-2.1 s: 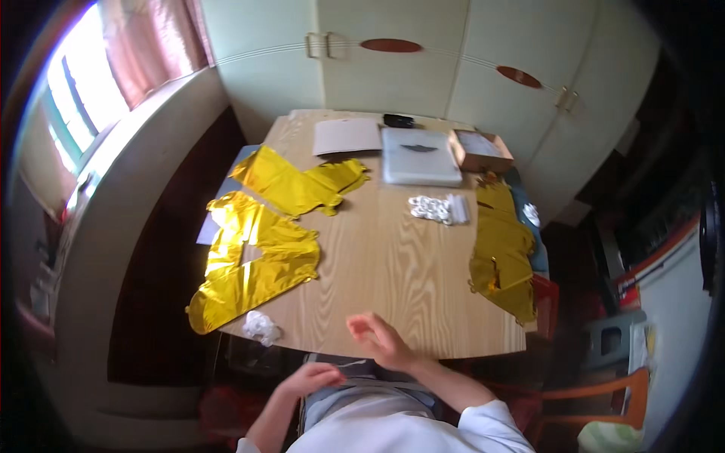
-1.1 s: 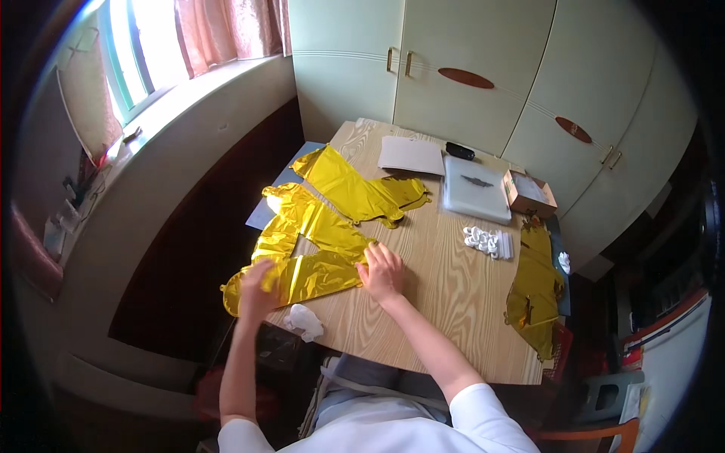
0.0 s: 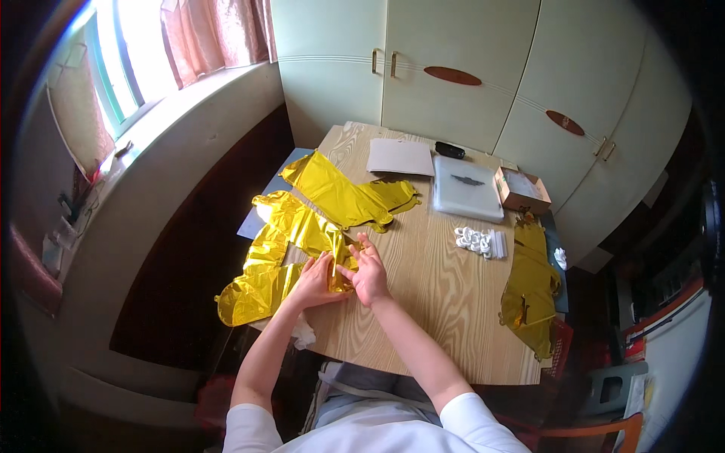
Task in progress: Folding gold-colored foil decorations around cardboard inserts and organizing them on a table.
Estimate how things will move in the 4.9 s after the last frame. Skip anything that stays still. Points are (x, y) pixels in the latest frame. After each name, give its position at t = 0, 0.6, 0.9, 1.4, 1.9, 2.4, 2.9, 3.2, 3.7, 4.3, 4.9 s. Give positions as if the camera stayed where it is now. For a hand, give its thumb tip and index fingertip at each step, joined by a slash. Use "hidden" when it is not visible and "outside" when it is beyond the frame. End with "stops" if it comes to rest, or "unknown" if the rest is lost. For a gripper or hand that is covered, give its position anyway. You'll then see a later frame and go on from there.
gold foil letter A balloon: (290, 251) (291, 252) (291, 253) (295, 256) (246, 249) (163, 244) (222, 280) (400, 280) (410, 305) (438, 306) (468, 295)
left hand: (347, 296)/(330, 254) (346, 292)/(336, 264) (337, 282)/(332, 259) (284, 248)/(280, 252) (179, 245)/(178, 249) (107, 210)/(103, 215) (233, 205)/(225, 209) (368, 328)/(358, 324) (335, 185)/(331, 180) (419, 242)/(412, 218) (413, 327)/(417, 290)
right hand: (360, 251)/(357, 234) (341, 284)/(344, 277) (338, 277)/(334, 255) (341, 286)/(341, 266) (338, 286)/(338, 266) (340, 285)/(341, 265) (329, 287)/(352, 245) (350, 275)/(407, 225) (430, 293)/(421, 286) (472, 284)/(475, 288) (514, 307)/(530, 287)

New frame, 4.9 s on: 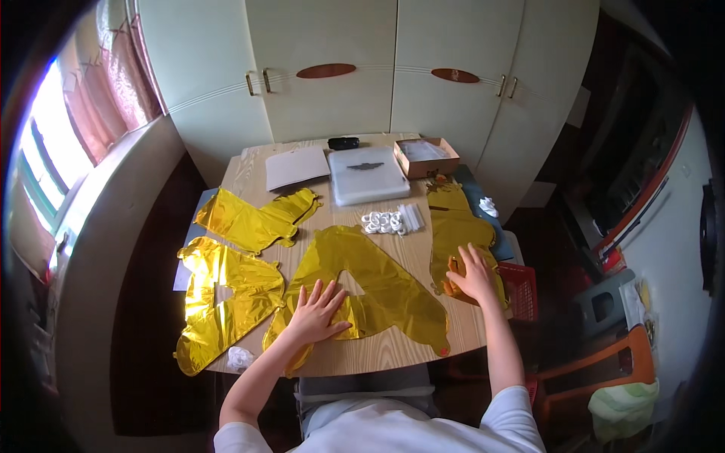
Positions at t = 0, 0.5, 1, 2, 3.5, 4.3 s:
gold foil letter balloon with rounded lobes: (462, 243) (462, 246) (466, 252) (471, 233) (445, 260) (375, 298)
left hand: (349, 325)/(342, 289) (405, 311)/(406, 289) (438, 302)/(443, 286) (462, 286)/(460, 247) (439, 249)/(443, 256) (320, 259)/(316, 241)
right hand: (450, 272)/(461, 247) (468, 285)/(469, 285) (468, 286)/(473, 286) (502, 224)/(505, 223) (441, 346)/(437, 343) (380, 362)/(377, 359)

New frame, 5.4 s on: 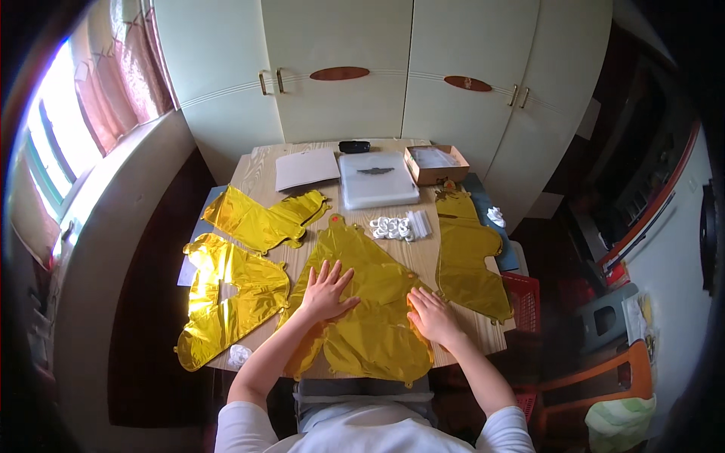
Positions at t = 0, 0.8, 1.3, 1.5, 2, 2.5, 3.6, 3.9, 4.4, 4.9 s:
right hand: (409, 314)/(411, 294) (405, 314)/(412, 291) (402, 319)/(411, 294) (402, 319)/(410, 294) (400, 318)/(408, 292) (393, 309)/(399, 283) (277, 242)/(277, 240) (277, 237)/(276, 235) (274, 236)/(276, 230) (276, 246)/(272, 239)

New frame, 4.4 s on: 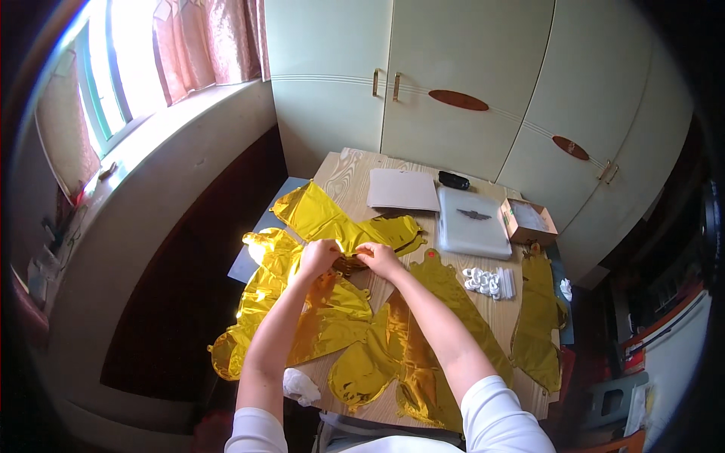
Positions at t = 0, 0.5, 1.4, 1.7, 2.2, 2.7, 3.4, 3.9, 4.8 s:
gold foil letter Y balloon: (343, 226) (343, 229) (341, 228) (342, 228) (341, 226) (342, 225) (352, 208) (417, 135) (542, 276)
left hand: (340, 252)/(337, 250) (339, 247)/(332, 246) (338, 259)/(331, 248) (338, 259)/(330, 233) (339, 259)/(344, 248) (344, 265)/(341, 260) (354, 261)/(343, 236) (350, 255)/(342, 233) (354, 256)/(332, 237)
right hand: (357, 254)/(359, 248) (356, 265)/(352, 257) (351, 255)/(354, 252) (352, 247)/(357, 241) (353, 245)/(357, 242) (359, 231)/(356, 230) (371, 170)/(368, 163) (467, 91)/(464, 86) (578, 224)/(579, 218)

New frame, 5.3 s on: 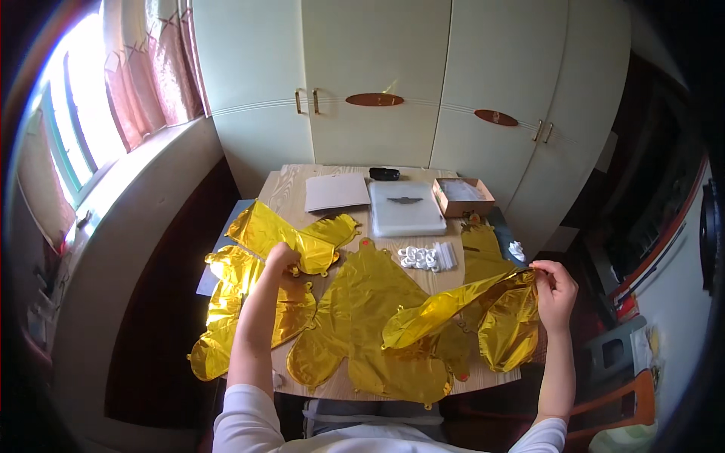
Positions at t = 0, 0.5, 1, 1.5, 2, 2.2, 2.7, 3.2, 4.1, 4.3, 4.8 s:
gold foil letter Y balloon: (481, 311) (493, 317) (444, 291) (408, 322) (394, 324) (387, 328) (390, 329) stops
left hand: (299, 255)/(291, 257) (341, 243)/(343, 237) (416, 279)/(413, 266) (356, 281)/(364, 273) (343, 305)/(352, 294) (363, 319)/(367, 297) (393, 342)/(392, 306) unknown
right hand: (536, 269)/(535, 265) (512, 271)/(512, 267) (478, 252)/(475, 243) (388, 375)/(374, 364) (387, 363)/(384, 346) (414, 321)/(411, 306) (415, 320)/(411, 307) (415, 320)/(411, 308) (417, 289)/(423, 294) (420, 295)/(423, 305) (421, 314)/(407, 304)

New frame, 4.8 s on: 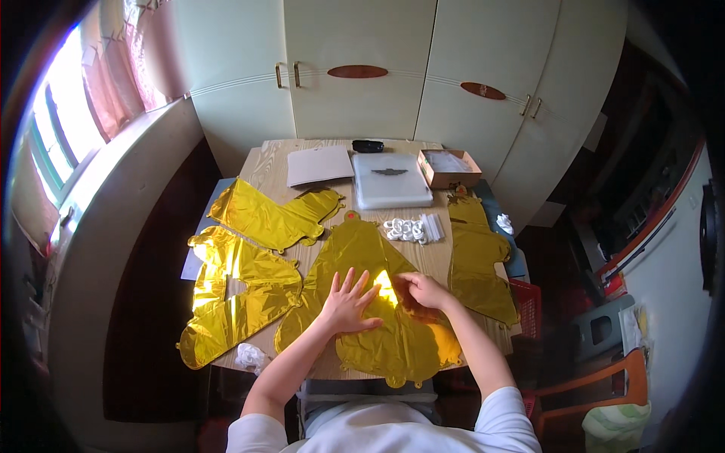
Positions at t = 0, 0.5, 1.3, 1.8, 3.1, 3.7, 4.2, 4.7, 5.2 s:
right hand: (408, 288)/(393, 277) (391, 293)/(385, 277) (385, 303)/(380, 266) (388, 310)/(380, 261) (435, 357)/(447, 353) (354, 365)/(359, 356) (397, 356)/(397, 331) (392, 366)/(395, 322) (399, 390)/(396, 345)

